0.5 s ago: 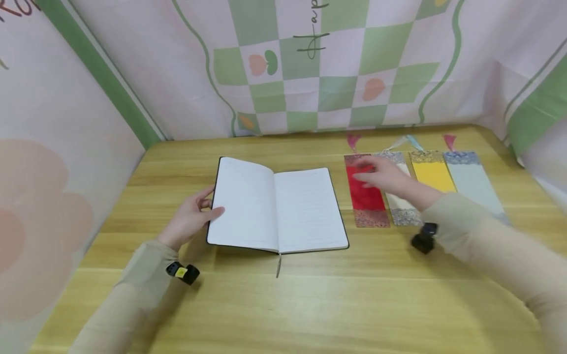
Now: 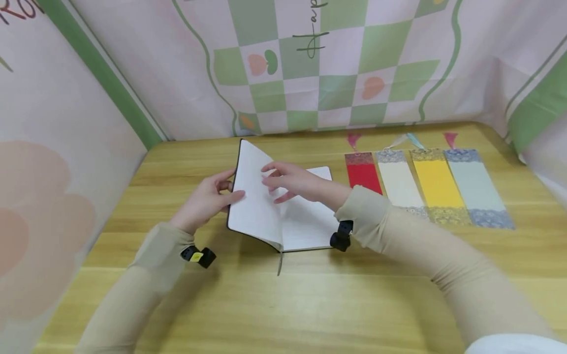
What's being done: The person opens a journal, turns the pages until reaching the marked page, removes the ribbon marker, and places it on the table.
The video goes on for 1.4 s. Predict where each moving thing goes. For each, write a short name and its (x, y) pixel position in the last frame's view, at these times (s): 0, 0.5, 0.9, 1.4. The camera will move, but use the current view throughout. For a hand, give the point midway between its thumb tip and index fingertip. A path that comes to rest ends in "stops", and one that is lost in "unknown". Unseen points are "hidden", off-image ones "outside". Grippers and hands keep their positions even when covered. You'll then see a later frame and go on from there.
black hardcover journal: (282, 205) (304, 205) (308, 202) (311, 209)
left hand: (255, 180) (299, 181) (313, 216) (314, 245)
right hand: (275, 177) (300, 160) (332, 170) (345, 191)

